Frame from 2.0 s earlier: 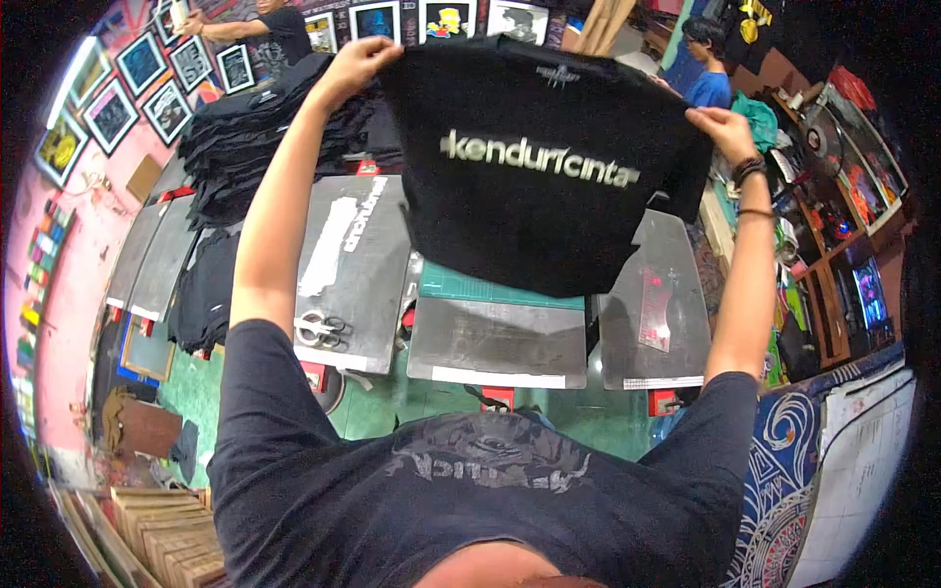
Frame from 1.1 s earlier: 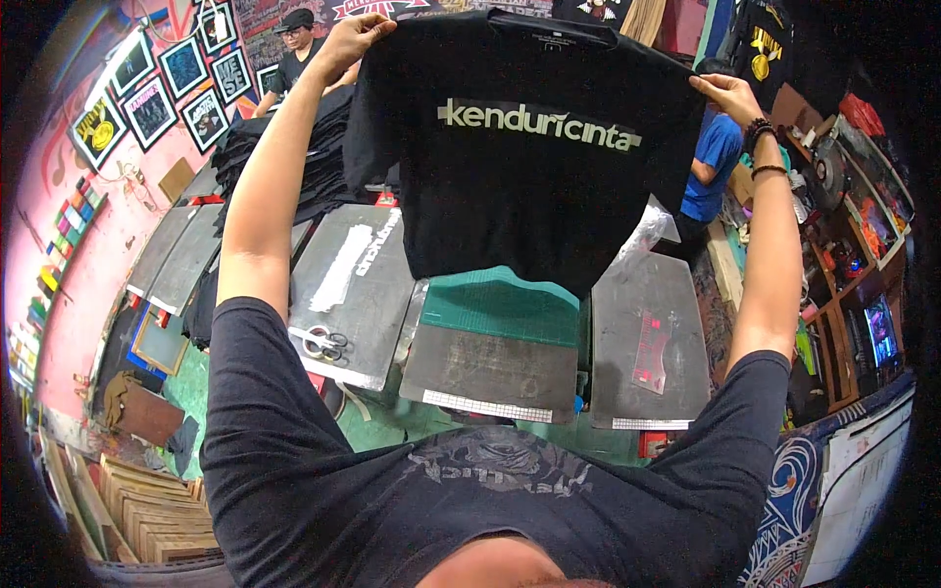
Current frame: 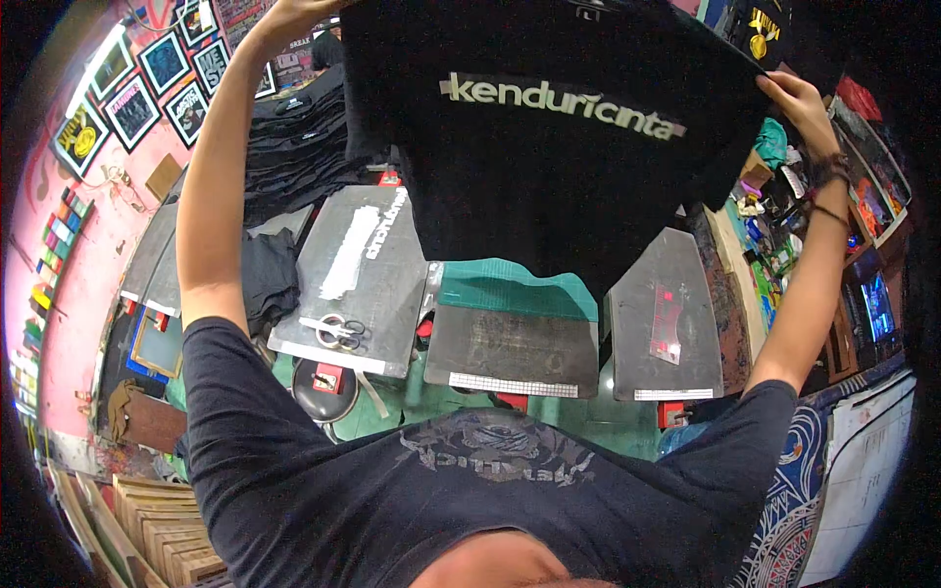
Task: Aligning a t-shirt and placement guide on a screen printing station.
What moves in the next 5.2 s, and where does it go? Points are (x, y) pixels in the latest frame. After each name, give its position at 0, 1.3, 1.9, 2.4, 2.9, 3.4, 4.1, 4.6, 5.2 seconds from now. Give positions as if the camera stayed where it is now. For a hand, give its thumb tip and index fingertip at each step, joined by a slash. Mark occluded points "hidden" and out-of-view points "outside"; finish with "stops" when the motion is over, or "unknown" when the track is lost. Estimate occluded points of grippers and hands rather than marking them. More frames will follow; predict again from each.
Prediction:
black t-shirt with large kenduricinta print: (544, 140) (511, 285) (517, 308) (509, 318) (517, 261) (512, 280) (516, 251) (473, 223) (464, 140)
left hand: outside (464, 263)/(461, 265) (424, 375)/(427, 384) (407, 392)/(414, 398) (444, 201)/(438, 204) (430, 288)/(414, 298) (407, 187)/(403, 189) (361, 145)/(364, 144) (335, 120)/(349, 111)
right hand: (761, 82)/(757, 81) (598, 265)/(602, 261) (577, 397)/(602, 405) (611, 410)/(605, 414) (622, 229)/(620, 238) (590, 315)/(598, 319) (642, 227)/(642, 225) (567, 150)/(574, 144) (534, 177)/(544, 172)

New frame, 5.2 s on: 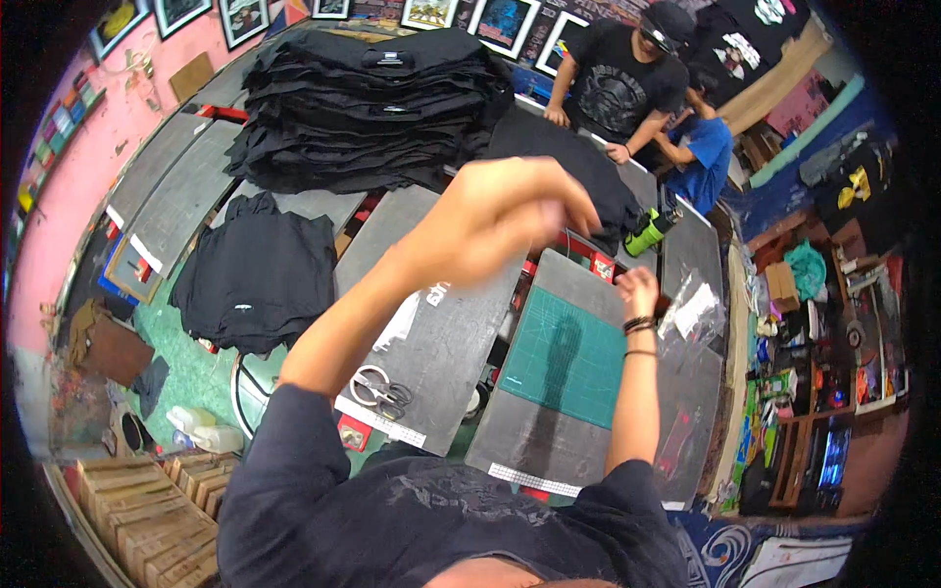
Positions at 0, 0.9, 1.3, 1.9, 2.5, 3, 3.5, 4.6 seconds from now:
black t-shirt with small TAHUN logo: (256, 273) (256, 273) (256, 273) (252, 283) (223, 279) (240, 269) (389, 162) (701, 446)
left hand: (559, 235)/(575, 217) outside (314, 415)/(311, 397) (283, 322)/(282, 311) (234, 298)/(235, 287) (142, 239)/(141, 229) unknown
right hand: (631, 270)/(639, 265) (530, 422)/(527, 414) (512, 419)/(510, 411) (359, 375)/(359, 365) (271, 285)/(268, 276) (303, 188)/(299, 174) (862, 189)/(869, 167) (823, 404)/(817, 387)

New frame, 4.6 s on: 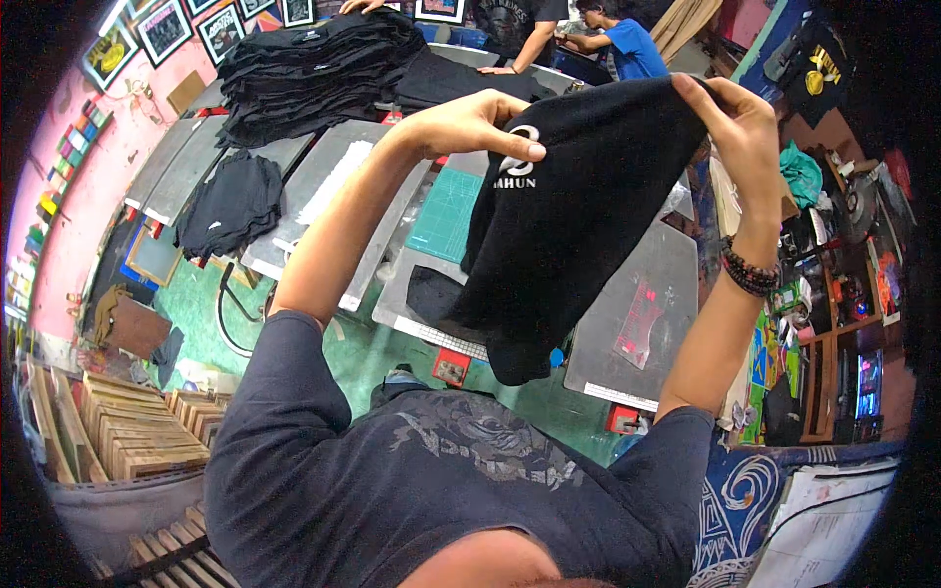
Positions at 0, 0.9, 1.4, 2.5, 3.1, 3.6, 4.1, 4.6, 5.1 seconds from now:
black t-shirt with small TAHUN logo: (566, 220) (557, 228) (499, 207) (410, 174) (410, 163) (442, 182) (492, 169) (546, 231) (568, 259)
left hand: (538, 159)/(543, 148) (544, 156)/(548, 150) (493, 132)/(490, 122) (467, 64)/(486, 51) (427, 100)/(421, 83) (429, 121)/(423, 119) (429, 64)/(430, 69) (543, 132)/(534, 126) (517, 158)/(531, 129)
right hand: (682, 83)/(685, 93) (691, 112)/(692, 122) (632, 91)/(644, 108) (466, 98)/(495, 83) (507, 66)/(513, 62) (572, 95)/(576, 87) (637, 128)/(649, 146) (647, 146)/(643, 155) (662, 200)/(661, 207)

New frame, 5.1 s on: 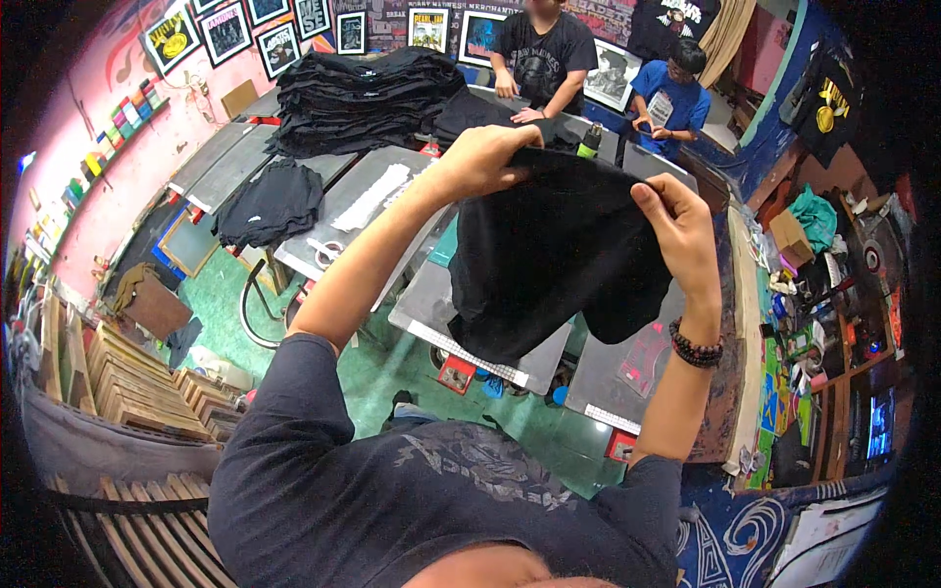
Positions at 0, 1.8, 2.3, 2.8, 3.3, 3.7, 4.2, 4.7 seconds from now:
black t-shirt with small TAHUN logo: (559, 247) (433, 245) (438, 240) (466, 189) (449, 166) (369, 273) (444, 263) (499, 290)
left hand: (524, 169)/(535, 144) (402, 190)/(409, 180) (396, 157)/(395, 149) (382, 78)/(381, 70) (325, 22)/(318, 16) (268, 164)/(273, 165) (366, 166)/(364, 169) (471, 191)/(467, 193)
right hand: (634, 189)/(638, 201) (575, 196)/(585, 190) (617, 234)/(636, 232) (706, 152)/(722, 159) (860, 157)/(874, 161) (817, 401)/(810, 387) (704, 289)/(708, 301) (609, 250)/(615, 263)

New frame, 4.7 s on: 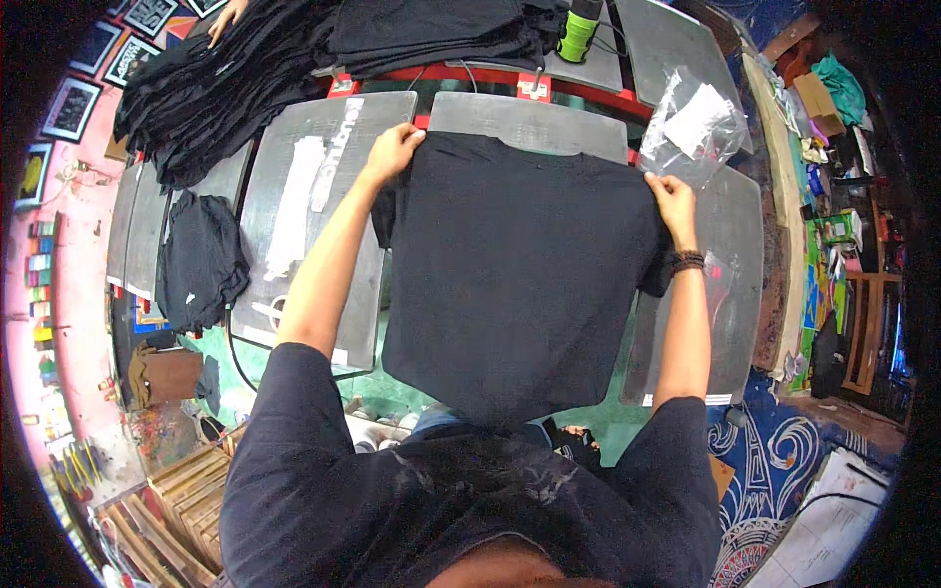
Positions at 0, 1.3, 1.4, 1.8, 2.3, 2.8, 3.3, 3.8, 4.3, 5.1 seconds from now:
black t-shirt with small TAHUN logo: (515, 272) (517, 284) (509, 293) (515, 304) (518, 274) (514, 295) (514, 293) (514, 280) (514, 286) (516, 278)
left hand: (427, 133)/(422, 135) (416, 383)/(415, 366) (405, 395)/(406, 385) (357, 338)/(369, 323) (392, 340)/(391, 334) (387, 378)/(377, 378) (407, 202)/(405, 186) (426, 171)/(424, 164) (477, 162)/(469, 159) (524, 198)/(524, 187)
right hand: (653, 180)/(660, 192) (581, 386)/(588, 373) (584, 401)/(587, 398) (662, 378)/(653, 361) (610, 354)/(624, 352) (607, 403)/(623, 397) (669, 262)/(682, 269) (700, 262)/(712, 262) (596, 189)/(600, 188) (546, 177)/(545, 166)

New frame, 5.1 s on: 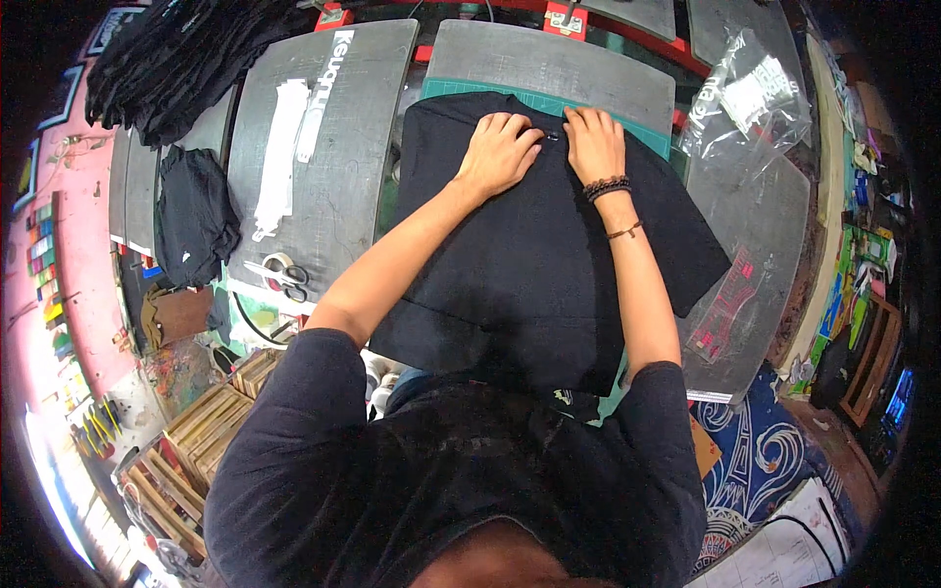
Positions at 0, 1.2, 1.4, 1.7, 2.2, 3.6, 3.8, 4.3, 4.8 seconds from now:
black t-shirt with small TAHUN logo: (522, 243) (527, 243) (527, 239) (525, 238) (525, 239) (505, 235) (513, 238) (513, 251) (419, 466)
left hand: (538, 150)/(540, 137) (532, 155)/(528, 117) (531, 151)/(523, 112) (532, 146)/(523, 105) (509, 173)/(494, 128) (415, 231)/(403, 228) (456, 104)/(449, 96) (457, 124)/(453, 116) (226, 435)/(191, 344)
right hand: (568, 126)/(567, 112) (583, 153)/(610, 128) (585, 153)/(615, 127) (585, 147)/(615, 122) (580, 155)/(613, 129) (592, 172)/(603, 155) (642, 144)/(651, 128) (657, 198)/(669, 186) outside/(722, 562)

